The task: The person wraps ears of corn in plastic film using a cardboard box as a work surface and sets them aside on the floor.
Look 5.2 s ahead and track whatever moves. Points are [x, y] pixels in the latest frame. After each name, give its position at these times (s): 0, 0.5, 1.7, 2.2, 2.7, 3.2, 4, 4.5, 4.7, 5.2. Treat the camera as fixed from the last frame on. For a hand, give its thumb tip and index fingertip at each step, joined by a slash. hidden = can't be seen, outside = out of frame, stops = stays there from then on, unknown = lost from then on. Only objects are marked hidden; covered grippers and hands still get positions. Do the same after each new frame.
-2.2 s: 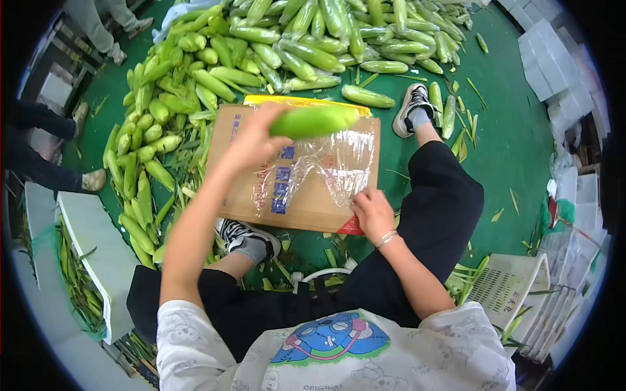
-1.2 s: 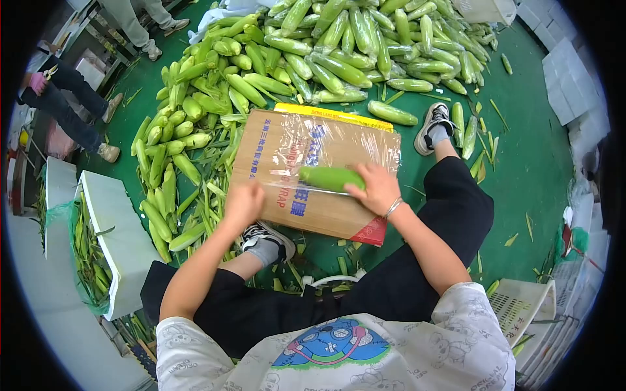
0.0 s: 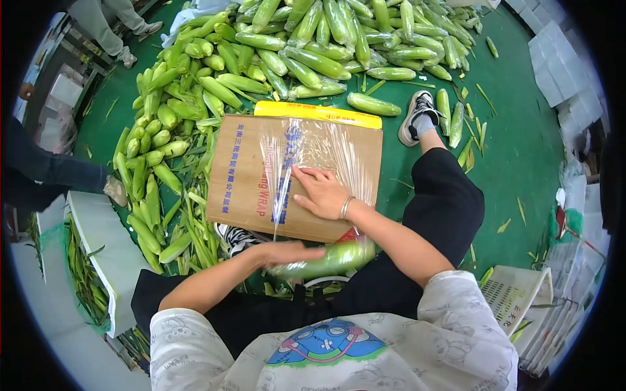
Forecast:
green ear of corn: [323, 261] [329, 319] hidden hidden hidden hidden hidden hidden hidden hidden
green ear of corn: hidden hidden [138, 256] [145, 250] [102, 238] [234, 293] [281, 295] [272, 277] [274, 264] [247, 266]
green corn husk leaf: hidden hidden hidden hidden hidden hidden hidden hidden [276, 229] [262, 252]
left hand: [325, 250]/[305, 277] [324, 312]/[322, 330] [140, 230]/[138, 237] [162, 259]/[157, 266] [123, 252]/[109, 238] [224, 266]/[245, 235] [265, 268]/[279, 226] [264, 245]/[272, 229] [255, 231]/[270, 218] [212, 227]/[234, 227]
right hand: [298, 199]/[297, 167] [313, 218]/[310, 188] [395, 65]/[395, 68] [371, 119]/[373, 124] [165, 234]/[116, 202] [256, 281]/[260, 254] [284, 269]/[288, 252] [278, 252]/[284, 248] [279, 229]/[282, 221] [270, 247]/[281, 249]

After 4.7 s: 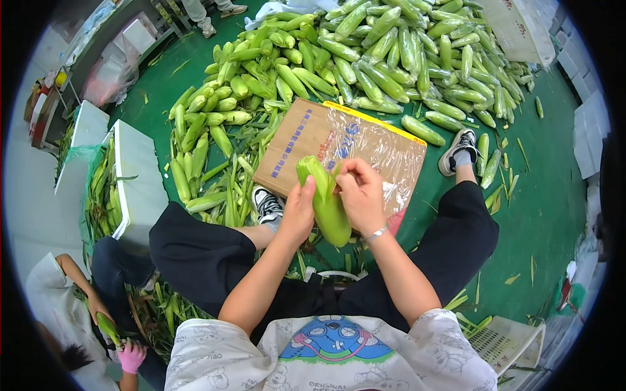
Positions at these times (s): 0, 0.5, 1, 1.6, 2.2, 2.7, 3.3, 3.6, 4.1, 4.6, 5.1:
green ear of corn: [325, 201] [290, 213] [272, 196] [345, 164] [366, 188] [344, 223] [345, 191] [339, 228] [353, 199] [353, 256] [321, 272]
green corn husk leaf: [331, 181] [302, 212] [322, 234] [339, 250] stops
left hand: [312, 178]/[325, 176] [268, 174]/[286, 182] [240, 156]/[261, 165] [300, 185]/[300, 192] [346, 203]/[362, 169] [318, 229]/[344, 212] [337, 193]/[343, 169] [319, 228]/[334, 207] [346, 205]/[356, 172] [356, 239]/[342, 257] [329, 268]/[299, 276]
right hand: [336, 178]/[340, 173] [311, 209]/[319, 214] [320, 245]/[330, 224] [356, 187]/[362, 153] [372, 209]/[399, 198] [375, 224]/[371, 218] [358, 176]/[370, 171] [335, 235]/[356, 219] [380, 173]/[384, 165] [349, 202]/[349, 180] [353, 207]/[354, 187]

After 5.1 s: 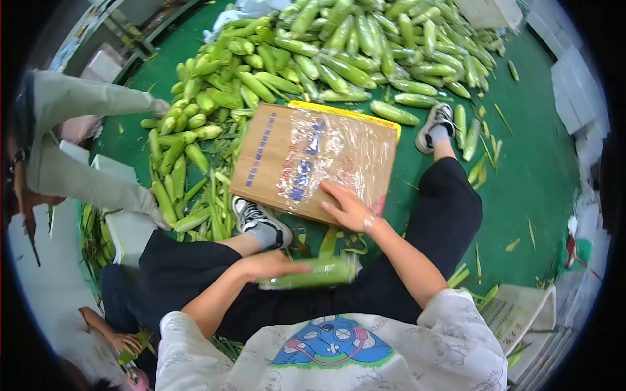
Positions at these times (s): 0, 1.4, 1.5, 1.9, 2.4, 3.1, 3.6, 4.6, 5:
green ear of corn: [308, 273] [386, 91] stops
green ear of corn: hidden [167, 151] [193, 122] [324, 146] [320, 187] [319, 218] [337, 175] [308, 222] [357, 86]
left hand: [311, 269]/[286, 280] [167, 148]/[157, 142] [195, 120]/[189, 113] [286, 200]/[260, 197] [320, 171]/[316, 166] [291, 219]/[311, 202] [318, 170]/[319, 144] [281, 209]/[269, 205] [169, 172]/[166, 172]
right hand: [328, 204]/[326, 184] [355, 218]/[361, 203] [343, 220]/[357, 194] [330, 165]/[335, 131] [317, 199]/[314, 169] [340, 211]/[341, 209] [325, 148]/[321, 153] [321, 207]/[309, 213] [343, 88]/[344, 103]

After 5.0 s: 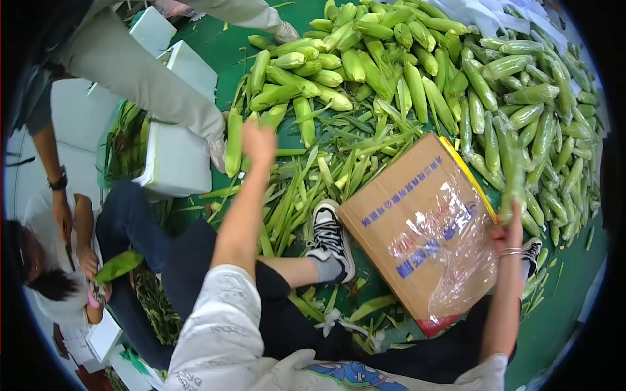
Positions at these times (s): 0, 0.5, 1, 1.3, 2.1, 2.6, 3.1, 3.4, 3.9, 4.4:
green ear of corn: [513, 186] [530, 193] stops
green ear of corn: [271, 118] [295, 69] [455, 303] [462, 276] [449, 291] [427, 316] [356, 374] [379, 347] [531, 209] hidden
green ear of corn: hidden hidden hidden hidden hidden hidden hidden [303, 134] [303, 134] [283, 120]
left hand: [267, 126]/[262, 123] [295, 95]/[288, 77] [431, 289]/[459, 283] [437, 277]/[452, 253] [447, 272]/[456, 258] [418, 325]/[398, 302] [351, 360]/[324, 358] [366, 346]/[350, 342] [482, 216]/[480, 206] [283, 136]/[271, 130]
right hand: [515, 197]/[503, 209] [459, 303]/[474, 292] [477, 331]/[479, 330] [458, 283]/[480, 270] [471, 270]/[485, 265] [434, 273]/[450, 247] [425, 283]/[430, 263] [417, 329]/[409, 326] [511, 240]/[510, 239] [512, 227]/[520, 217]

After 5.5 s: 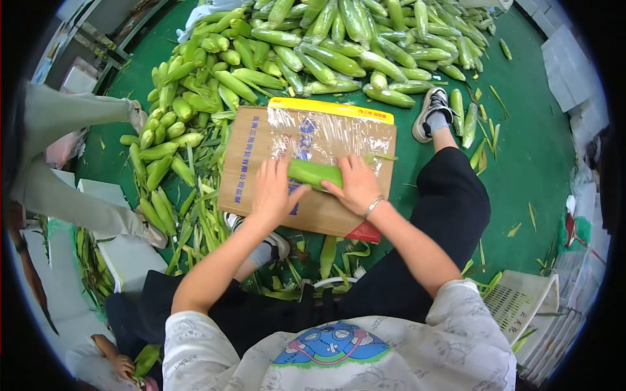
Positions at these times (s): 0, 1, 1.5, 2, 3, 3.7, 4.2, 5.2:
green ear of corn: [317, 174] [334, 176] [326, 324] [290, 185] hidden hidden hidden hidden
green ear of corn: hidden hidden hidden hidden [152, 154] [339, 174] [319, 143] [327, 158]
left hand: [303, 189]/[288, 162] [324, 198]/[322, 169] [331, 316]/[306, 327] [289, 142]/[290, 146] [158, 148]/[150, 151] [316, 183]/[334, 162] [285, 169]/[278, 159] [281, 169]/[274, 171]
right hand: [327, 181]/[341, 163] [326, 150]/[329, 143] [311, 189]/[309, 162] [336, 211]/[318, 223] [373, 169]/[372, 158] [372, 185]/[368, 175] [338, 153]/[347, 133] [333, 193]/[346, 175]

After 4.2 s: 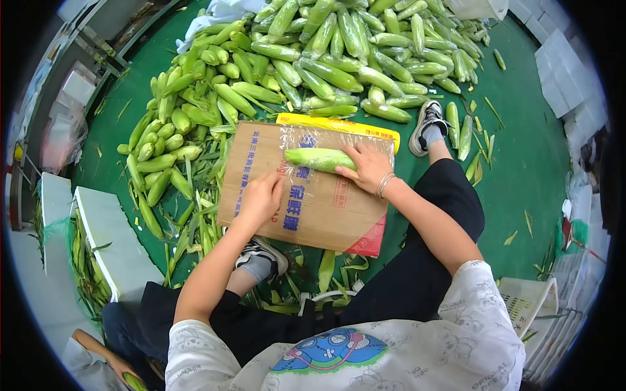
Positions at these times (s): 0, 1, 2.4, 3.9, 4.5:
green ear of corn: [320, 159] [328, 175] [345, 225] [340, 262] [334, 305]
left hand: [286, 185]/[279, 175] [282, 186]/[275, 188] [325, 241]/[325, 212] [350, 257]/[336, 263] [340, 301]/[331, 318]
right hand: [338, 169]/[347, 150] [334, 209]/[346, 191] [394, 225]/[395, 220] [325, 212]/[324, 187] [374, 271]/[365, 274]

